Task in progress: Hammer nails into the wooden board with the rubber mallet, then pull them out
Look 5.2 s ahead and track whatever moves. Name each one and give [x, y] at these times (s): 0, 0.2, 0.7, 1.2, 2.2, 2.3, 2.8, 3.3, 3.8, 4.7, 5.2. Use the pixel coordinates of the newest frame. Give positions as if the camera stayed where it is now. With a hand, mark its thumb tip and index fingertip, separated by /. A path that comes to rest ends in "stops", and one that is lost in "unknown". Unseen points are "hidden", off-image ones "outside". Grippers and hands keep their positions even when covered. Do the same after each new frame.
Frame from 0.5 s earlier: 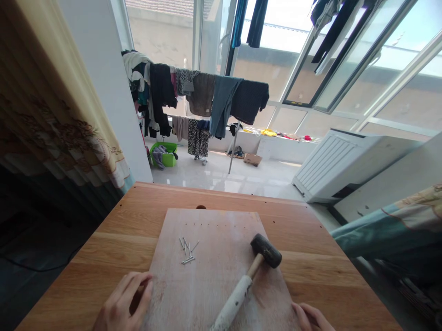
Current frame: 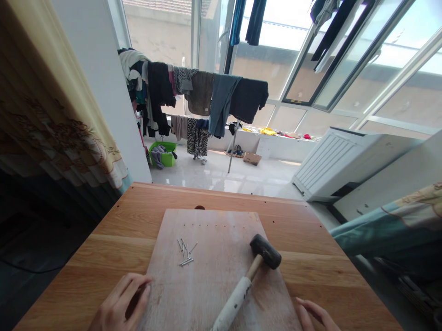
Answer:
black rubber mallet with white handle: [248, 279] [248, 279] [248, 276] [267, 276] [251, 274] [252, 274] [262, 267] [250, 252] [242, 251] stops
left hand: [149, 289]/[151, 282] [150, 287]/[152, 281] [151, 286]/[153, 279] [152, 283]/[154, 275] [152, 282]/[154, 277] [151, 282]/[154, 277] [151, 283]/[154, 277] [152, 280]/[154, 277] [162, 265]/[175, 252] [182, 246]/[182, 255] [173, 242]/[174, 247]

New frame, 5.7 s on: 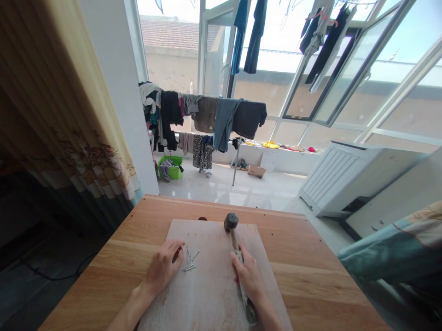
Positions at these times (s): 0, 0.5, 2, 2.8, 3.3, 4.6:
black rubber mallet with white handle: [240, 261] [239, 256] [240, 254] [240, 253] [238, 253] [206, 268]
right hand: [233, 251]/[233, 246] [232, 249]/[235, 246] [235, 252]/[236, 251] [235, 249]/[238, 248] [233, 249]/[236, 248] [199, 256]/[200, 253]

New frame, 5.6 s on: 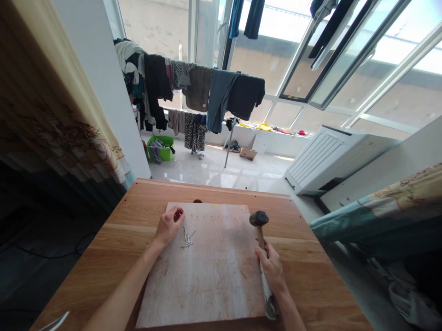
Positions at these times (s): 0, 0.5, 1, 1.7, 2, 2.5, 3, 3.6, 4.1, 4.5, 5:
black rubber mallet with white handle: [264, 257] [266, 259] [265, 260] [250, 265] [251, 264] [250, 263] [251, 262] [248, 255] [245, 255] [247, 256] [246, 259]
pale wooden board: [207, 256] [207, 256] [207, 255] [194, 260] stops
left hand: [183, 214]/[184, 215] [183, 213]/[183, 214] [182, 215]/[182, 215] [172, 215]/[171, 215] [222, 220]/[224, 220] [226, 222]/[230, 220] [227, 221]/[231, 220] [226, 222]/[228, 213] stops
right hand: [256, 245]/[255, 238] [260, 244]/[257, 237] [257, 247]/[254, 238] [244, 252]/[240, 243] [243, 251]/[240, 242] [243, 249]/[240, 242] [241, 245]/[240, 244] [238, 236]/[236, 236] [234, 237]/[232, 237] [240, 239]/[237, 237] [238, 241]/[237, 244]

